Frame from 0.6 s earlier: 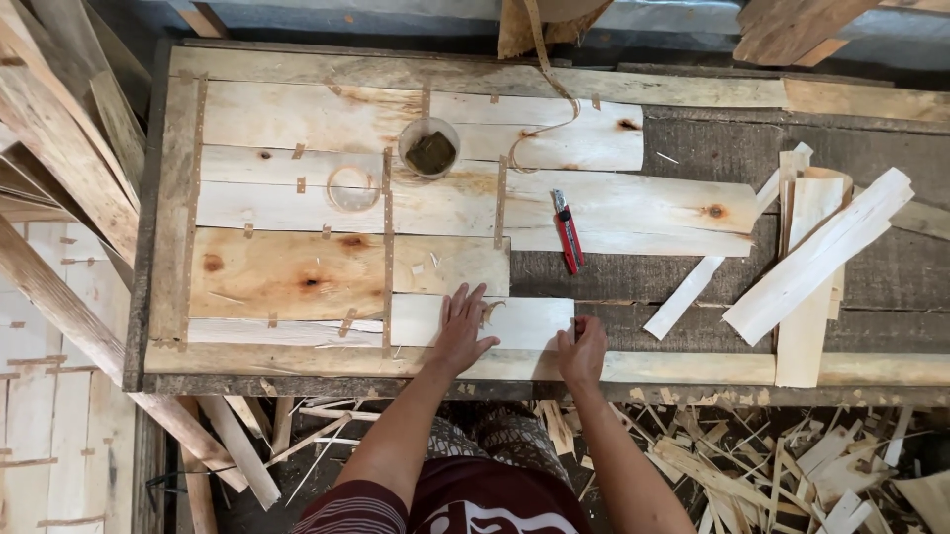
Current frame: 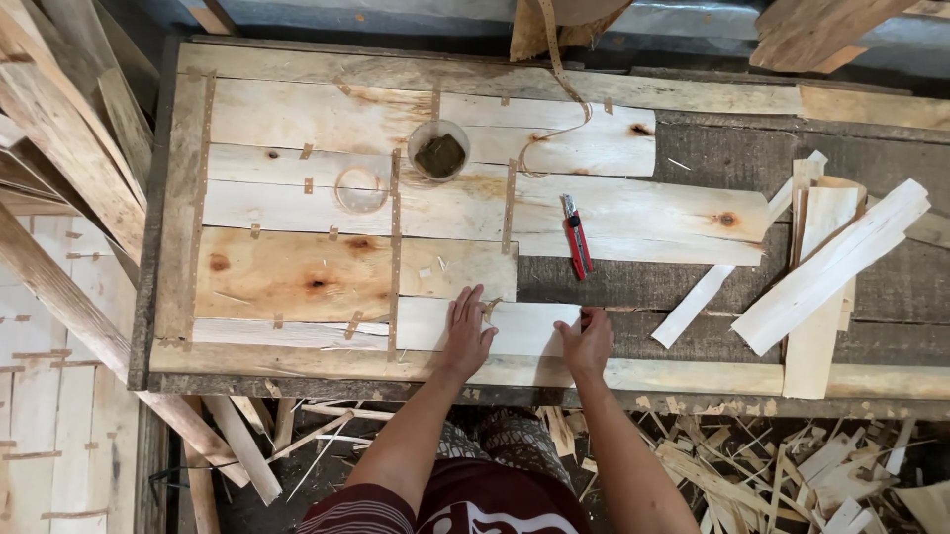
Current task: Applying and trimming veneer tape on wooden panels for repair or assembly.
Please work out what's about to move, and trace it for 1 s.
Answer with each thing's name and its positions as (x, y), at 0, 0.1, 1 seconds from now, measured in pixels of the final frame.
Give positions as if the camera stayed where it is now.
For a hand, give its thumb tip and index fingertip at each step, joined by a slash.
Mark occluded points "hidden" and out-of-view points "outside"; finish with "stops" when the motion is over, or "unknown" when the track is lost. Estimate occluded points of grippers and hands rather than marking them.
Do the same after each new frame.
left hand: (495, 330)/(486, 310) (494, 328)/(486, 308) (484, 338)/(459, 318)

